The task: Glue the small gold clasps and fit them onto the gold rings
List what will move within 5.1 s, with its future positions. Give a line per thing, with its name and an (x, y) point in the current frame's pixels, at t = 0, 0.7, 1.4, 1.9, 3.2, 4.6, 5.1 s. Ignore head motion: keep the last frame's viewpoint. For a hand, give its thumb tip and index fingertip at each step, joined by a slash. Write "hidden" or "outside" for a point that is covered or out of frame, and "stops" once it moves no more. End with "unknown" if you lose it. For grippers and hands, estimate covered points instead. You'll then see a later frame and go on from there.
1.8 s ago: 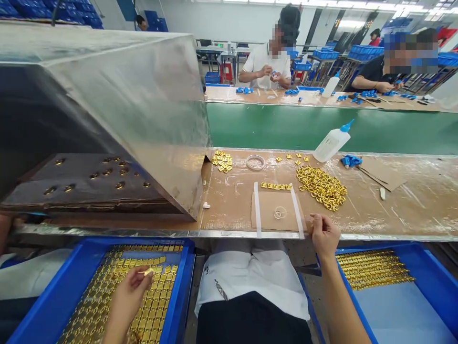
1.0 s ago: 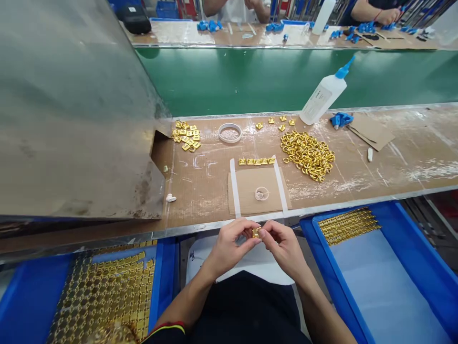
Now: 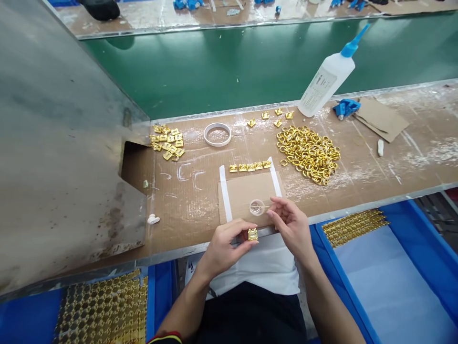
small square gold clasp: (253, 235) (252, 230) (253, 223) (253, 223) (254, 223) (250, 225) (250, 226)
thin glue applicator stick: (267, 206) (263, 204) (268, 219) (265, 221) (265, 222) (260, 204) (262, 207)
left hand: (257, 239)/(258, 230) (255, 234)/(257, 226) (256, 226)/(257, 219) (255, 227)/(258, 219) (256, 226)/(258, 219) (253, 230)/(255, 220) (253, 230)/(256, 220)
right hand: (268, 211)/(268, 204) (263, 204)/(259, 208) (279, 215)/(275, 218) (271, 221)/(266, 223) (269, 222)/(263, 222) (263, 204)/(258, 207) (266, 209)/(261, 205)

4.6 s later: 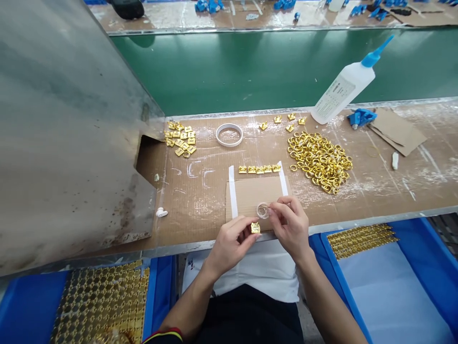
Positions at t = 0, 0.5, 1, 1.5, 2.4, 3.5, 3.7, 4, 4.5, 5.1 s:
thin glue applicator stick: (268, 207) (270, 210) (268, 211) (271, 205) (267, 222) stops
right hand: (270, 208)/(265, 210) (273, 213)/(268, 208) (273, 208)/(265, 211) (279, 204)/(272, 207) (274, 221)/(267, 222) (272, 223)/(266, 223) (273, 224)/(266, 223) (274, 225)/(267, 224) stops

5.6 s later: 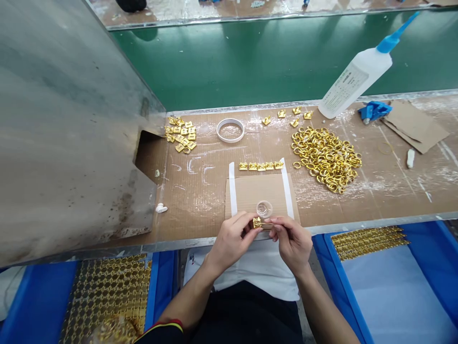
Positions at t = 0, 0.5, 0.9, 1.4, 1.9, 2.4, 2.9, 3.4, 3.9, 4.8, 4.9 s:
thin glue applicator stick: (268, 223) (271, 217) (269, 208) (269, 206) (271, 206) (275, 207) (268, 221) stops
right hand: (277, 222)/(267, 222) (283, 217)/(275, 216) (273, 207)/(262, 206) (275, 206)/(266, 206) (280, 204)/(272, 208) (288, 206)/(279, 207) (278, 222)/(270, 222) stops

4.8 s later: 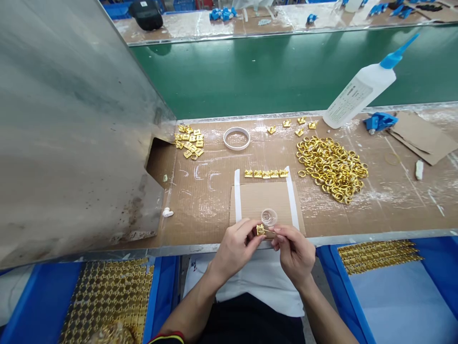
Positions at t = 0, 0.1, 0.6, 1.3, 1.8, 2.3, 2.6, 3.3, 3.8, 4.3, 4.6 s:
thin glue applicator stick: (271, 230) (271, 230) (271, 232) (272, 232) (272, 232) (271, 232) (270, 232) (280, 221) (273, 216) (276, 216) (277, 216)
right hand: (281, 234)/(272, 233) (281, 234)/(272, 233) (281, 235)/(272, 233) (281, 234)/(273, 233) (281, 235)/(274, 233) (279, 235)/(272, 234) (281, 236)/(269, 235) (290, 224)/(281, 222) (279, 217)/(269, 218) (285, 215)/(278, 217) (287, 216)/(279, 217)

